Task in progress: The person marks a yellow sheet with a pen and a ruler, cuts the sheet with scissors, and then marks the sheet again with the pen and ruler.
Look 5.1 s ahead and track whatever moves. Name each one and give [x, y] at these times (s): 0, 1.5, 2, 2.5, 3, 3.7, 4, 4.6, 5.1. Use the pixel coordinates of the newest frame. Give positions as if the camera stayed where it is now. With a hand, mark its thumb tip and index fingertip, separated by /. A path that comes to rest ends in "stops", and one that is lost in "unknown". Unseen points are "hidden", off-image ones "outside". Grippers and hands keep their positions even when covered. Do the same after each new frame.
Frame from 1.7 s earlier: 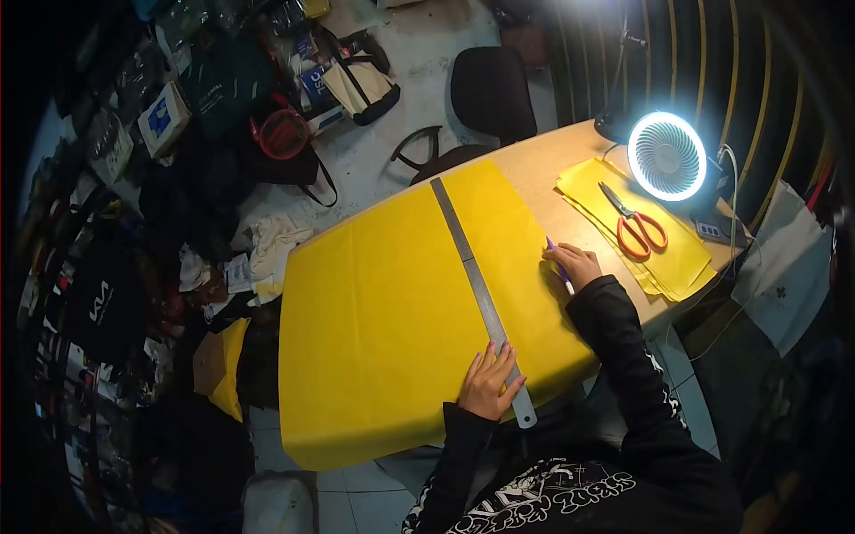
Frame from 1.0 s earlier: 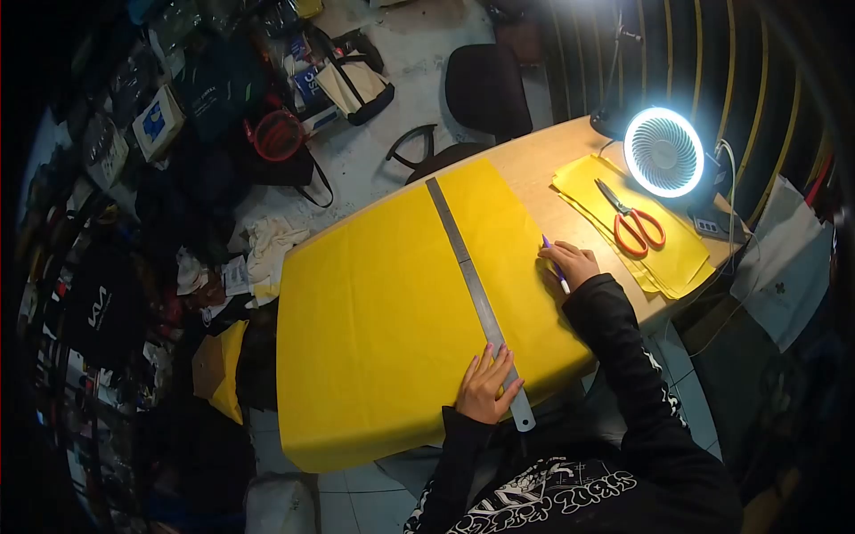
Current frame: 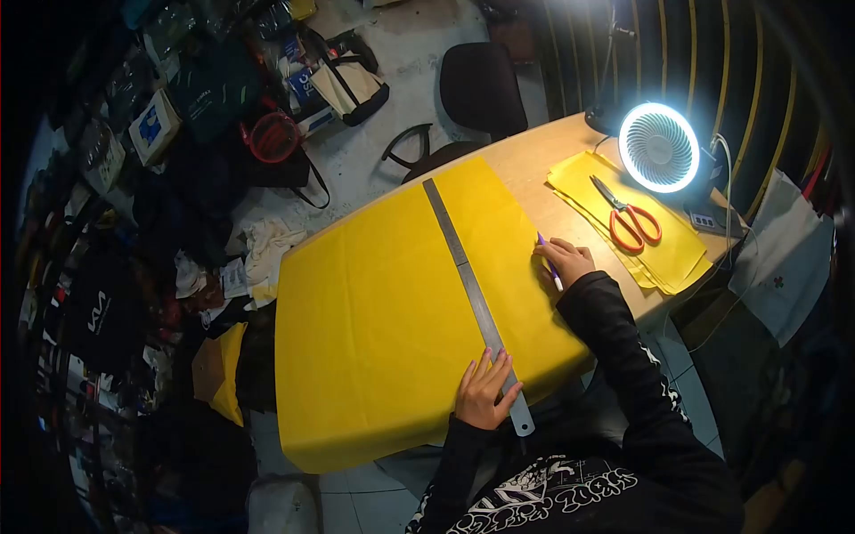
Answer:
purple pen with white end: [550, 262] [504, 208] [506, 211] [511, 220] stops
long steel ruler: [476, 298] [463, 262] [464, 265] [468, 275] hidden hidden hidden hidden hidden
left hand: [519, 386]/[508, 359] [404, 267]/[380, 247] [487, 294]/[461, 259] [493, 308]/[466, 271] unknown
right hand: [544, 271]/[541, 254] [495, 218]/[497, 199] [498, 221]/[497, 201] [502, 232]/[503, 210] stops

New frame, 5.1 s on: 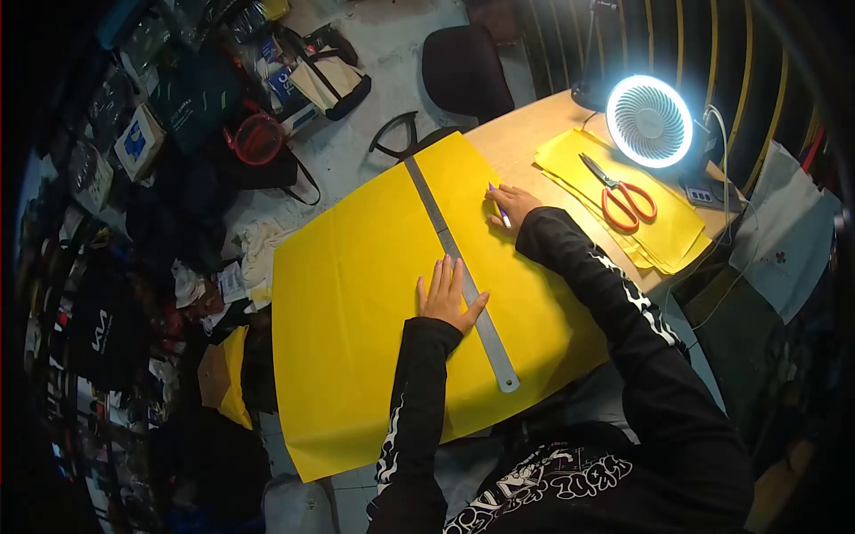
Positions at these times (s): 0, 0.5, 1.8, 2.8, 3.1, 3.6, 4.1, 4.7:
purple pen with white end: [500, 206] [546, 168] [521, 158] [427, 144] [427, 145] [425, 146] [425, 147] [429, 157]
long steel ruler: hidden hidden [459, 267] [449, 251] [449, 251] hidden hidden [451, 253]
right hand: [491, 216]/[491, 194] [541, 154]/[527, 154] [508, 149]/[503, 154] [417, 146]/[422, 148] [416, 146]/[423, 148] [415, 148]/[422, 149] [414, 149]/[423, 150] [419, 156]/[426, 157]

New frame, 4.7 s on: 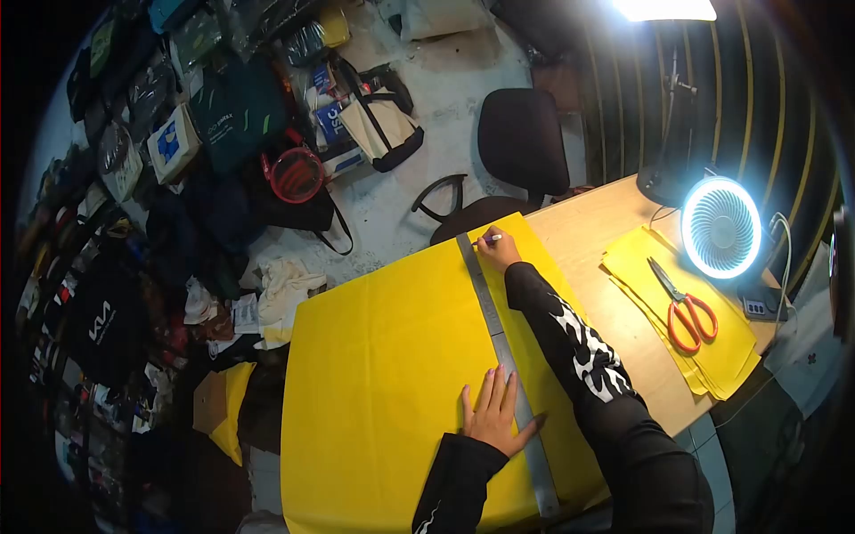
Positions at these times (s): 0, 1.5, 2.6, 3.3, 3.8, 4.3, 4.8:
purple pen with white end: [488, 240] [546, 301] stops
left hand: [540, 419]/[511, 374] [528, 414]/[513, 376] [470, 263]/[461, 253] stops
right hand: [478, 238]/[484, 240] [534, 298]/[534, 298] [535, 296]/[529, 293] stops

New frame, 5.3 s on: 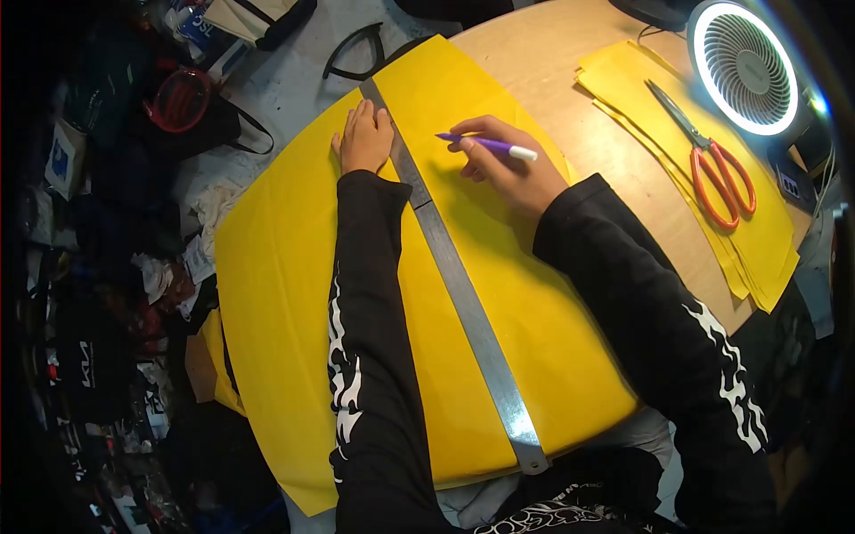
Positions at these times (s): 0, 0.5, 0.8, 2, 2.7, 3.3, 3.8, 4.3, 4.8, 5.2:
purple pen with white end: [488, 144] [454, 210] [456, 212] [451, 218] stops
right hand: [462, 146]/[456, 138] [459, 278]/[431, 204] [460, 279]/[433, 205] [457, 285]/[428, 204] [455, 290]/[427, 205] [456, 295]/[428, 205] stops

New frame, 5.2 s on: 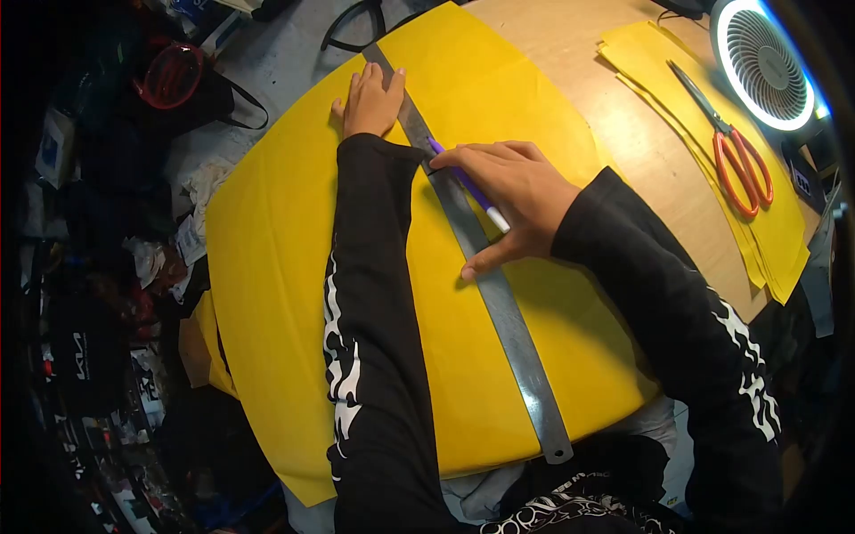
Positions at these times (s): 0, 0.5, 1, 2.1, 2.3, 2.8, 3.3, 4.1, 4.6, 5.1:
purple pen with white end: [469, 186] [596, 73] [588, 75] [492, 18] [428, 32] [396, 17] [395, 16] [397, 16] [400, 20] [426, 47]
right hand: [472, 273]/[444, 169] [574, 45]/[572, 42] [565, 46]/[559, 46] [448, 14]/[443, 10] [404, 36]/[401, 32] [378, 19]/[384, 30] [380, 17]/[388, 30] [380, 23]/[392, 34] [383, 25]/[396, 35] [409, 53]/[421, 66]

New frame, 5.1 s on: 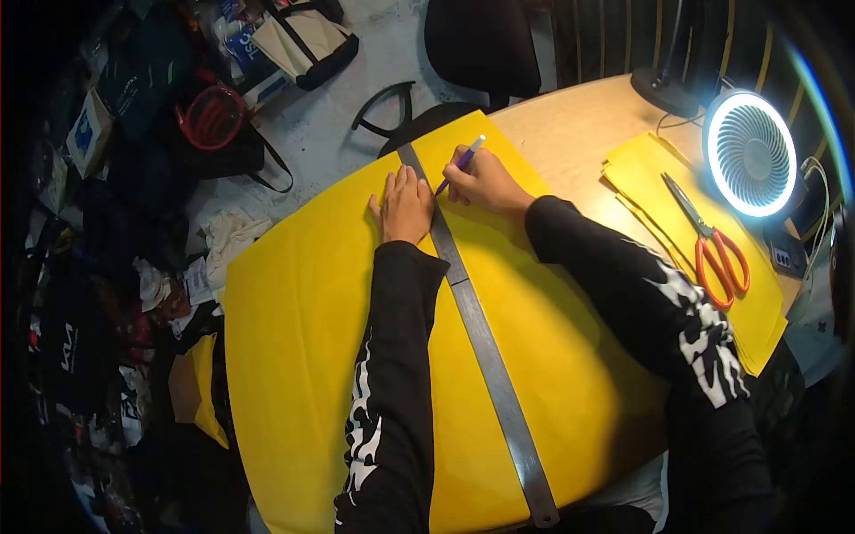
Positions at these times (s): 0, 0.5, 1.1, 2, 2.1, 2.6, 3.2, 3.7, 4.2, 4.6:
purple pen with white end: [460, 166] [545, 309] [602, 440] [603, 468] [600, 469] [544, 341] [443, 155] [436, 124] [434, 121] [433, 128]
long steel ruler: [474, 320] [473, 323] [458, 317] [451, 322] [450, 322] [461, 323] [474, 319] stops
right hand: [445, 171]/[453, 183] [522, 323]/[531, 327] [576, 456]/[584, 445] [587, 486]/[593, 472] [586, 487]/[589, 476] [535, 365]/[545, 371] [435, 160]/[448, 178] [426, 126]/[435, 141] [421, 122]/[428, 138] [421, 130]/[429, 139]

